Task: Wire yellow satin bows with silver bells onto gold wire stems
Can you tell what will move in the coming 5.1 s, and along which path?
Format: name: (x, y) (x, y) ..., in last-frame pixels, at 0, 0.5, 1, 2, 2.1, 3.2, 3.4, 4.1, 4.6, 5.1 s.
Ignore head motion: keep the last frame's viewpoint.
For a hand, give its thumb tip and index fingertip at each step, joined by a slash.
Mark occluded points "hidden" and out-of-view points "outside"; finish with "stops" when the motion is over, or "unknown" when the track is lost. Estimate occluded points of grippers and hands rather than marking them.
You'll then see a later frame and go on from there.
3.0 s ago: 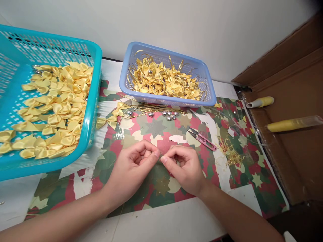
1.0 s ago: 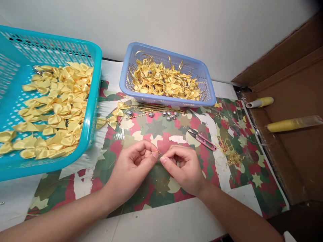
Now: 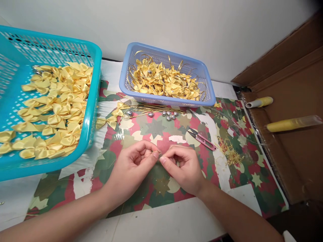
thin gold wire strand: (160, 154) (160, 153) (160, 153) (159, 153) (159, 153) (159, 153) (160, 154) (159, 155) (160, 156) (163, 161)
left hand: (159, 151)/(157, 157) (158, 150)/(156, 158) (157, 150)/(158, 158) (156, 149)/(154, 158) (156, 150)/(154, 158) (157, 151)/(155, 159) (160, 151)/(156, 158) (159, 151)/(156, 159) (161, 155)/(159, 164) (162, 162)/(160, 170)
right hand: (162, 159)/(167, 170) (161, 160)/(168, 170) (161, 160)/(168, 170) (161, 159)/(168, 169) (161, 159)/(169, 169) (161, 159)/(167, 170) (161, 159)/(167, 170) (159, 160)/(165, 171) (165, 156)/(164, 152) (163, 163)/(165, 160)

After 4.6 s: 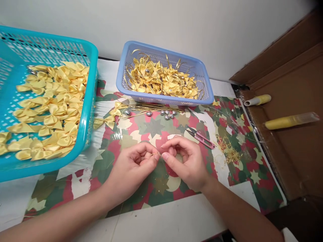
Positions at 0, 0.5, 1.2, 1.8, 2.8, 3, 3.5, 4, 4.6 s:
thin gold wire strand: (159, 155) (162, 160) (163, 161) (162, 162) (164, 160) stops
left hand: (160, 154)/(158, 163) (161, 161)/(158, 169) (163, 162)/(159, 170) (164, 164)/(158, 172) (164, 162)/(159, 170) (163, 163)/(159, 169) (162, 162)/(158, 169) (163, 162)/(157, 170) (161, 163)/(158, 169)
right hand: (163, 155)/(162, 151) (161, 162)/(164, 159) (162, 160)/(168, 164) (162, 162)/(166, 163) (163, 158)/(170, 163) (163, 161)/(170, 162) (161, 169)/(167, 161) (161, 164)/(167, 162) (164, 162)/(172, 162)

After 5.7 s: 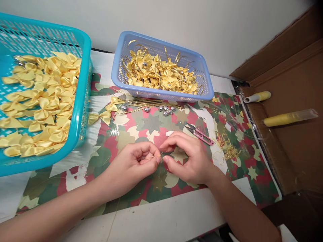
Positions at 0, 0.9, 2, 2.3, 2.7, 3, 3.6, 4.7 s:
thin gold wire strand: (161, 155) (159, 154) (161, 153) (162, 156) (164, 149) (157, 151) (160, 153) (160, 151)
left hand: (160, 158)/(155, 166) (160, 152)/(155, 162) (162, 154)/(163, 164) (161, 157)/(158, 172) (159, 155)/(151, 169) (156, 151)/(151, 164) (159, 153)/(156, 163) (160, 154)/(155, 166)
right hand: (167, 155)/(165, 157) (160, 166)/(167, 166) (163, 154)/(160, 157) (164, 153)/(165, 159) (184, 130)/(181, 136) (168, 148)/(165, 153) (167, 149)/(169, 153) (166, 147)/(171, 152)

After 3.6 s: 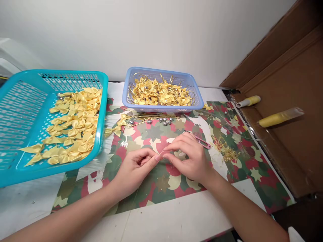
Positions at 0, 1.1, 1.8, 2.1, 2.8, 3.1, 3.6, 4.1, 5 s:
left hand: (160, 156)/(159, 166) (162, 157)/(158, 168) (160, 155)/(158, 167) (160, 156)/(156, 169) (161, 168)/(159, 174) (167, 169)/(168, 158) (160, 160)/(150, 177) (150, 151)/(153, 164) (156, 157)/(158, 161)
right hand: (166, 152)/(168, 155) (166, 151)/(170, 154) (168, 149)/(170, 142) (166, 149)/(168, 154) (168, 153)/(172, 159) (169, 157)/(171, 163) (168, 155)/(170, 161) (163, 155)/(166, 160) (159, 158)/(162, 164)

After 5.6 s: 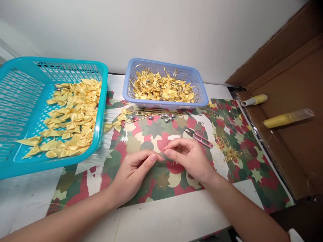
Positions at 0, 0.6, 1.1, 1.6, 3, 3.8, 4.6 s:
thin gold wire strand: (161, 153) (165, 155) (163, 161) (164, 153) (156, 157) stops
left hand: (156, 156)/(161, 165) (156, 157)/(161, 152) (165, 164)/(161, 169) (159, 154)/(156, 164) (153, 150)/(151, 162) stops
right hand: (164, 152)/(165, 154) (165, 158)/(165, 160) (162, 163)/(163, 164) (167, 150)/(167, 151) (160, 157)/(156, 167) (160, 156)/(152, 161) (158, 157)/(155, 161)

